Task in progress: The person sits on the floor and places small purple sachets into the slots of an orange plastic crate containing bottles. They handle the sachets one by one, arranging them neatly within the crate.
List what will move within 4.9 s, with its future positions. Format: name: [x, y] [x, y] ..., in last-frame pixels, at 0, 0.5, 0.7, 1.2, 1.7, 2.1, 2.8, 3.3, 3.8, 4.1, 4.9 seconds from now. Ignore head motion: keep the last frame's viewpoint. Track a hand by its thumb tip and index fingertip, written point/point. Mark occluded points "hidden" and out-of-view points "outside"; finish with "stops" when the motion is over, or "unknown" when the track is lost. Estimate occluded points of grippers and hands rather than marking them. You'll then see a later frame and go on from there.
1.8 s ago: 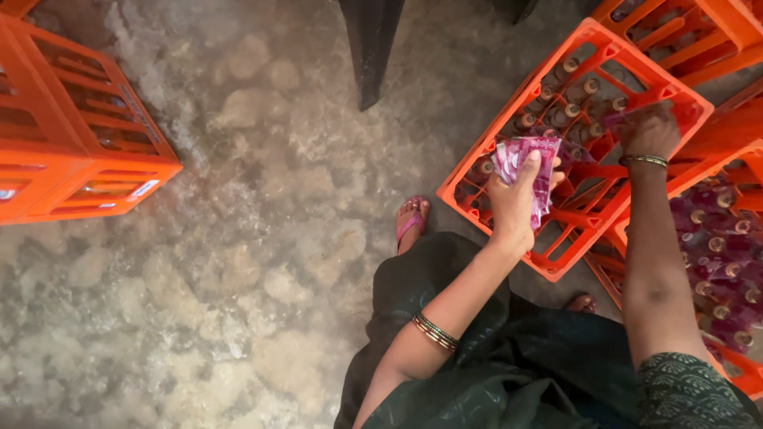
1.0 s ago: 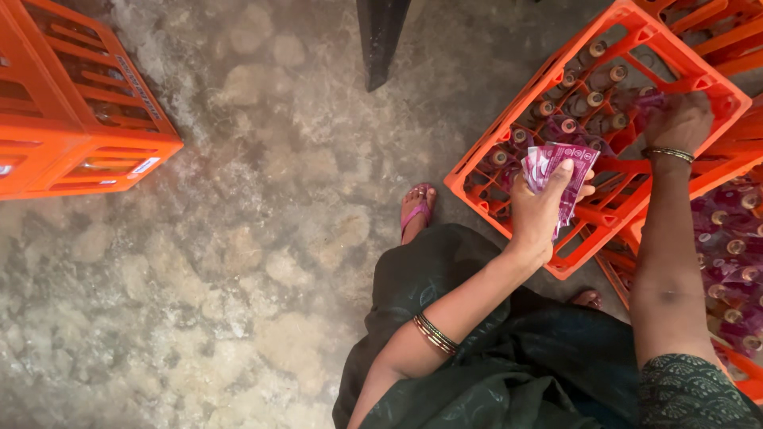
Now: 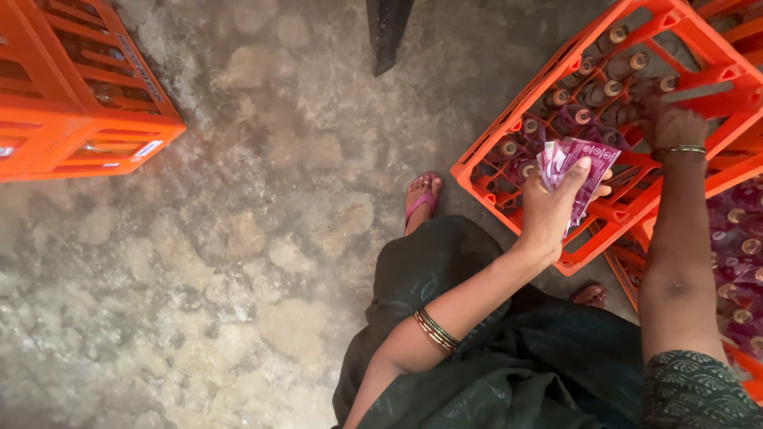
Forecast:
bunch of purple sachets: [578, 170] [581, 172] [581, 171] [584, 173] [585, 175] [591, 174] [555, 122] [543, 113] [543, 116] [520, 131] [565, 174]
purple sachet: [644, 116] [646, 117] [642, 116] [635, 119] [636, 115] [626, 114] hidden hidden hidden hidden [645, 118]
purple sachet: hidden hidden hidden hidden hidden hidden [591, 118] [587, 114] [588, 123] [678, 47] [598, 47]
left hand: [585, 161]/[592, 159] [587, 163]/[594, 161] [587, 163]/[594, 161] [589, 164]/[595, 160] [590, 166]/[594, 164] [597, 169]/[600, 164] [582, 120]/[567, 112] [566, 103]/[558, 98] [563, 107]/[555, 99] [550, 112]/[545, 116] [591, 168]/[587, 168]
right hand: [630, 115]/[644, 101] [635, 119]/[650, 106] [631, 122]/[647, 101] [625, 123]/[647, 100] [617, 116]/[647, 92] [608, 105]/[650, 87] [594, 109]/[595, 108] [607, 78]/[606, 62] [599, 104]/[596, 99] [684, 23]/[693, 21] [585, 41]/[601, 38]

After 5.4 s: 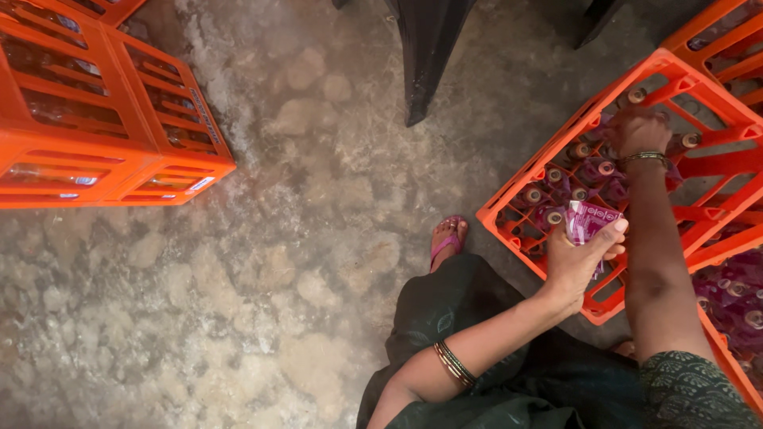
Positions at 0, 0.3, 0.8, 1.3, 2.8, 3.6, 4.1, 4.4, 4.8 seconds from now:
bunch of purple sachets: [593, 226] [592, 226] [595, 226] [597, 227] [507, 182] [511, 187] [522, 190] [524, 191] [531, 193]
left hand: [618, 224]/[614, 223] [618, 224]/[614, 222] [624, 224]/[617, 223] [625, 225]/[618, 224] [516, 168]/[512, 161] [513, 173]/[518, 168] [527, 174]/[528, 168] [528, 176]/[529, 170] [539, 176]/[539, 168]
right hand: [592, 124]/[615, 113] [621, 113]/[632, 108] [619, 112]/[653, 90] [598, 120]/[616, 107] [729, 230]/[748, 221] [641, 250]/[655, 218] [585, 226]/[619, 190] [580, 208]/[601, 188] [594, 212]/[589, 191]

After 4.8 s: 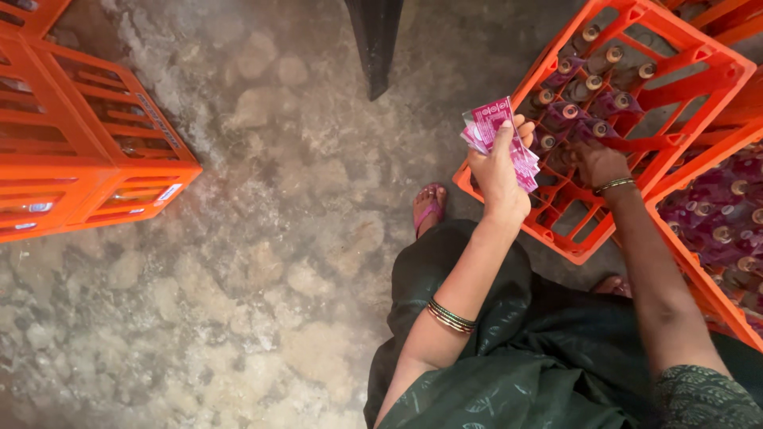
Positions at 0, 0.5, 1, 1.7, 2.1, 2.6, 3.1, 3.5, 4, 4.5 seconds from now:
bunch of purple sachets: [501, 141] [526, 135] [559, 143] [548, 150] [535, 154] [532, 156] [538, 155] [550, 146] [543, 159] [555, 171]
purple sachet: hidden hidden [582, 125] [613, 142] [620, 137] [579, 162] hidden hidden hidden hidden
purple sachet: hidden hidden hidden hidden hidden hidden hidden [562, 136] [704, 66] [680, 68]
left hand: [507, 122]/[505, 114] [546, 120]/[530, 110] [583, 134]/[574, 118] [576, 137]/[569, 133] [542, 125]/[544, 119] [539, 125]/[540, 119] [541, 129]/[531, 112] [569, 137]/[551, 122] [567, 130]/[561, 124] [578, 147]/[570, 138]
right hand: [565, 152]/[558, 133] [586, 116]/[586, 107] [602, 134]/[606, 128] [651, 130]/[638, 134] [638, 116]/[638, 117] [561, 148]/[570, 138] [563, 139]/[594, 107] [597, 138]/[589, 134] [724, 45]/[719, 41] [711, 22]/[706, 44]

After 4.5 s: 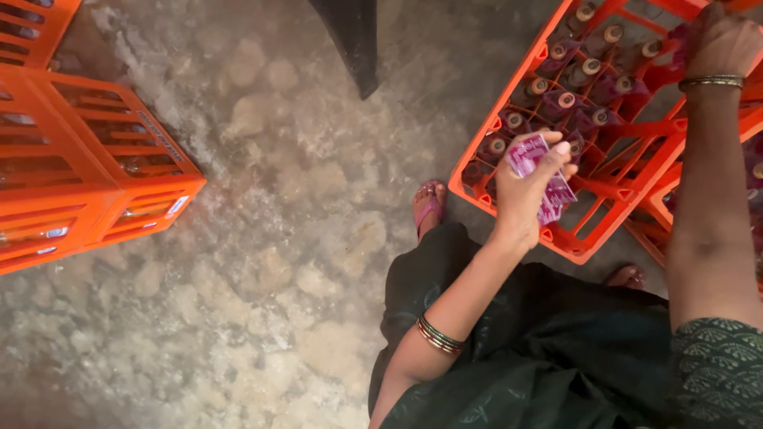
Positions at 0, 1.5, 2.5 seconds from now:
bunch of purple sachets: [540, 173] [551, 177] [557, 184]
purple sachet: [684, 43] [654, 55] [649, 58]
left hand: [562, 147]/[554, 137] [576, 155]/[570, 146] [584, 162]/[579, 150]
right hand: outside/[713, 14] [678, 24]/[679, 19] [645, 47]/[656, 44]

